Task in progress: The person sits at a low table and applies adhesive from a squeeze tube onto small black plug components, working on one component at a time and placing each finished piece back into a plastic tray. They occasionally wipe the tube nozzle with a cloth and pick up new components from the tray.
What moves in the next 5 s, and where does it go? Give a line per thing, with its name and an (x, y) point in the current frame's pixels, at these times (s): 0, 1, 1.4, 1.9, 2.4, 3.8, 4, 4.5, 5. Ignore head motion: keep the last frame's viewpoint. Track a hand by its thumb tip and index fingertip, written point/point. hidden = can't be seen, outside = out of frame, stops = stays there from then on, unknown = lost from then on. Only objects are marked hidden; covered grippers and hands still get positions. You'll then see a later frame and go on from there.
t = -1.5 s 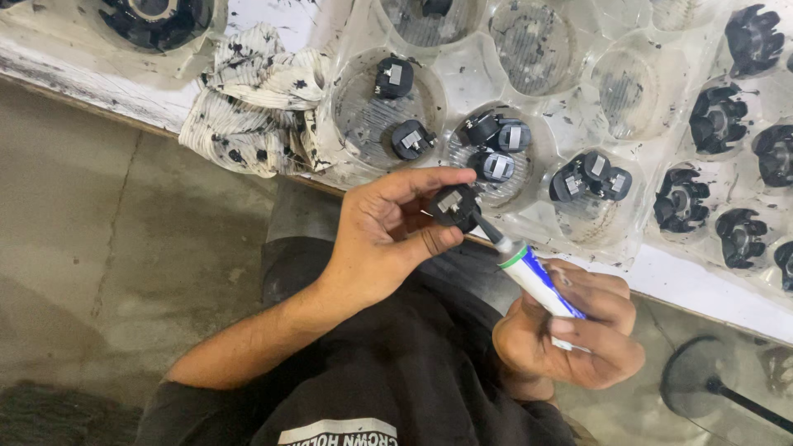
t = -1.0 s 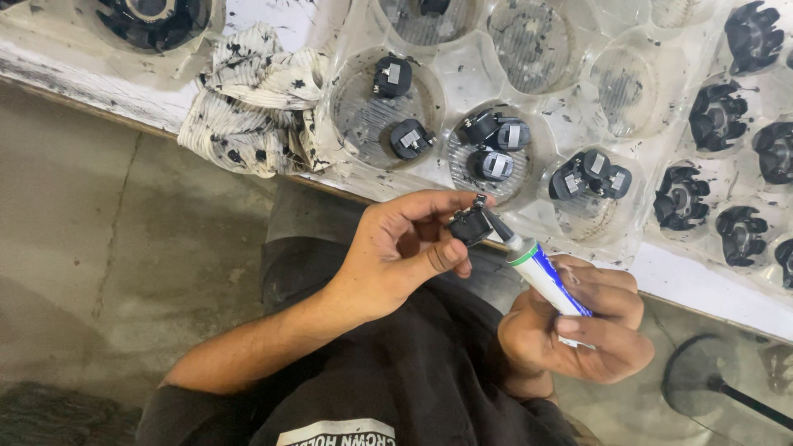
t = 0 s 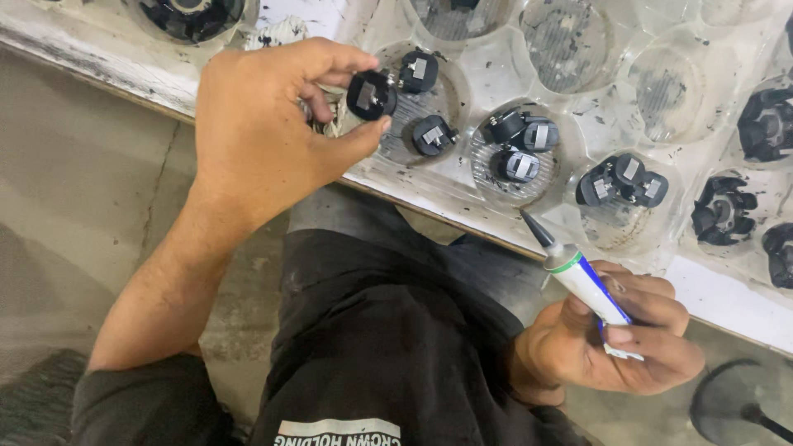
white and blue adhesive tube: (585, 285) (554, 284) (624, 268) (619, 272) (562, 305) (524, 298) (522, 292) (544, 294) (539, 288)
small black plug component: (370, 95) hidden hidden (375, 114) stops
small black plug component: (418, 71) (420, 122) (421, 145) (462, 263) (459, 234) (457, 220) (458, 218) (478, 242) (469, 235)
left hand: (369, 124)/(362, 73) (448, 83)/(422, 45) (473, 169)/(484, 150) (475, 290)/(467, 209) (466, 263)/(466, 192) (454, 245)/(460, 187) (460, 243)/(465, 193) (458, 261)/(479, 215) (446, 249)/(471, 209)
right hand: (581, 290)/(633, 328) (557, 294)/(602, 326) (629, 284)/(655, 299) (622, 290)/(645, 302) (560, 313)/(615, 335) (526, 300)/(564, 334) (519, 300)/(568, 329) (539, 292)/(583, 331) (532, 290)/(577, 322)

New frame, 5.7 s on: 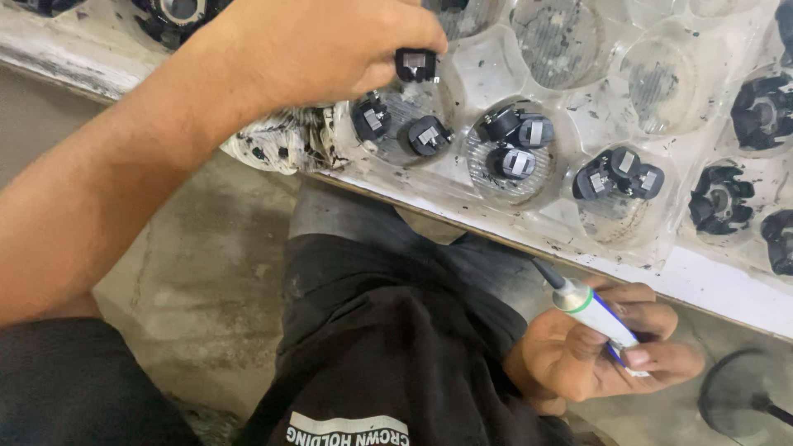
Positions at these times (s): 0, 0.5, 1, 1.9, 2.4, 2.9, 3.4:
white and blue adhesive tube: (595, 315) (603, 293) (620, 293) (559, 278) (538, 273) (542, 276) (535, 279)
small black plug component: hidden hidden hidden (475, 193) (459, 197) stops
left hand: (394, 69)/(433, 42) (433, 24)/outside unknown
right hand: (599, 317)/(642, 342) (605, 300)/(651, 323) (633, 302)/(669, 319) (551, 283)/(607, 310) (532, 279)/(581, 310) (543, 273)/(584, 312) (535, 284)/(579, 317)

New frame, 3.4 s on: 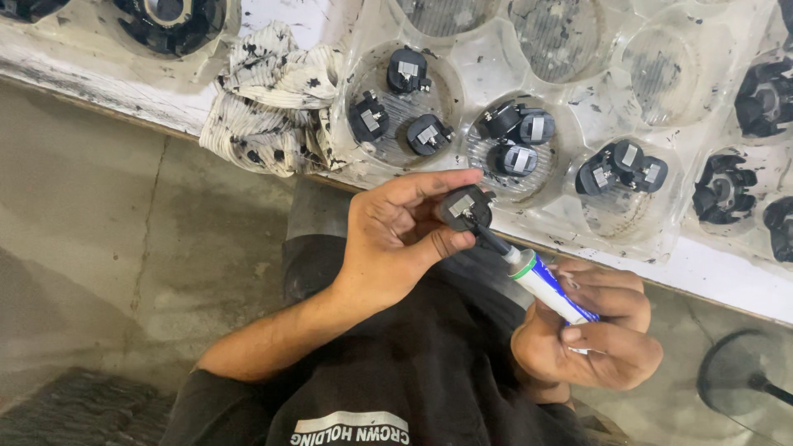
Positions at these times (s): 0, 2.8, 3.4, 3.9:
white and blue adhesive tube: (544, 286) (655, 280) (583, 283) (567, 301)
small black plug component: (465, 208) (466, 12) stops
small black plug component: hidden outside (496, 209) (488, 222)
left hand: (471, 237)/(474, 175) (463, 23)/outside (499, 236)/(502, 163) (481, 244)/(498, 183)
right hand: (544, 292)/(590, 324) (652, 293)/(682, 306) (583, 290)/(641, 316) (567, 297)/(615, 337)

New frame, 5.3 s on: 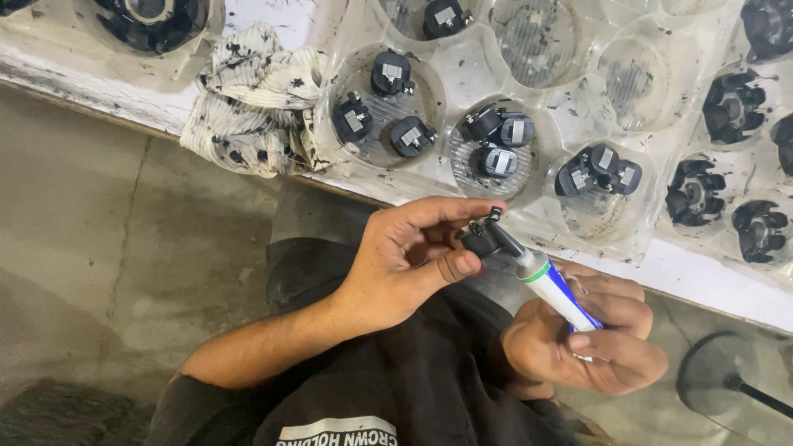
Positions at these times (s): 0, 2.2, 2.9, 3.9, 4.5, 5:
white and blue adhesive tube: (558, 292) (596, 269) (603, 265) (564, 268) (563, 269) (583, 276)
small black plug component: (483, 235) hidden outside stops
small black plug component: hidden outside (506, 185) (489, 191) (483, 189) (495, 217)
left hand: (476, 263)/(489, 208) outside (513, 212)/(517, 148) (487, 219)/(500, 154) (484, 219)/(493, 155) (488, 239)/(503, 190)
right hand: (557, 287)/(598, 329) (603, 278)/(642, 304) (611, 271)/(658, 300) (568, 257)/(607, 300) (565, 258)/(605, 302) (594, 267)/(630, 310)

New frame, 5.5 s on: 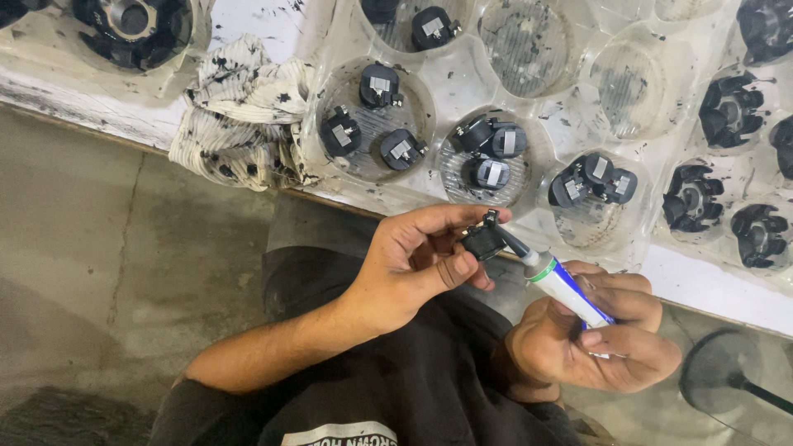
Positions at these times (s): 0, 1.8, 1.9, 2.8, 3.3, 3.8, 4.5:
white and blue adhesive tube: (564, 289) (626, 288) (633, 290) (682, 298) (589, 300) (566, 316) (563, 313)
small black plug component: (508, 141) (508, 141) (508, 141) (548, 194) (489, 236) (489, 238) (487, 229)
right hand: (573, 278)/(607, 325) (629, 291)/(671, 323) (635, 292)/(676, 324) (679, 312)/(700, 337) (593, 305)/(642, 331) (565, 312)/(608, 350) (573, 304)/(599, 348)

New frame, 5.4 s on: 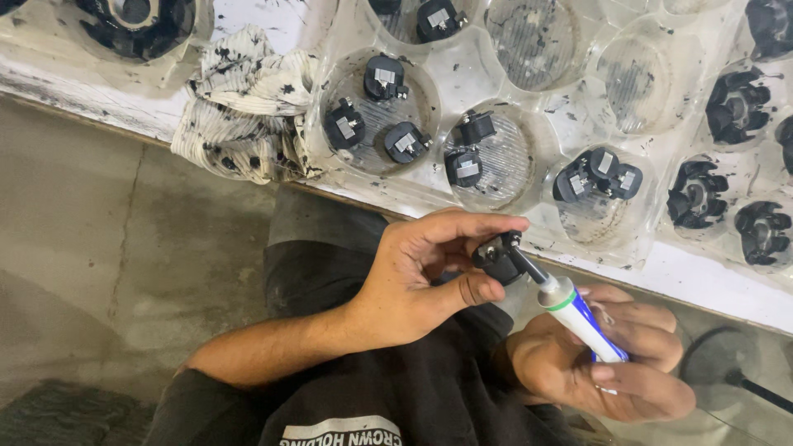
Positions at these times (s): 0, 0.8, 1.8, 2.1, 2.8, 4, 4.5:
white and blue adhesive tube: (577, 321) (568, 304) (664, 304) (656, 294) (681, 298) (574, 302) (575, 302)
small black plug component: (501, 256) (488, 249) (535, 177) (528, 173) stops
small black plug component: (463, 167) (463, 167) (476, 174) (479, 176) (470, 210) (496, 224) (495, 220)
left hand: (499, 288)/(511, 225) (467, 264)/(498, 222) (541, 204)/(570, 160) (504, 195)/(496, 159) (521, 228)/(525, 177) (493, 243)/(520, 184) (489, 240)/(515, 180)
right hand: (588, 304)/(621, 356) (572, 292)/(610, 338) (672, 307)/(704, 333) (666, 299)/(693, 323) (679, 315)/(701, 331) (575, 284)/(611, 337) (574, 284)/(607, 336)

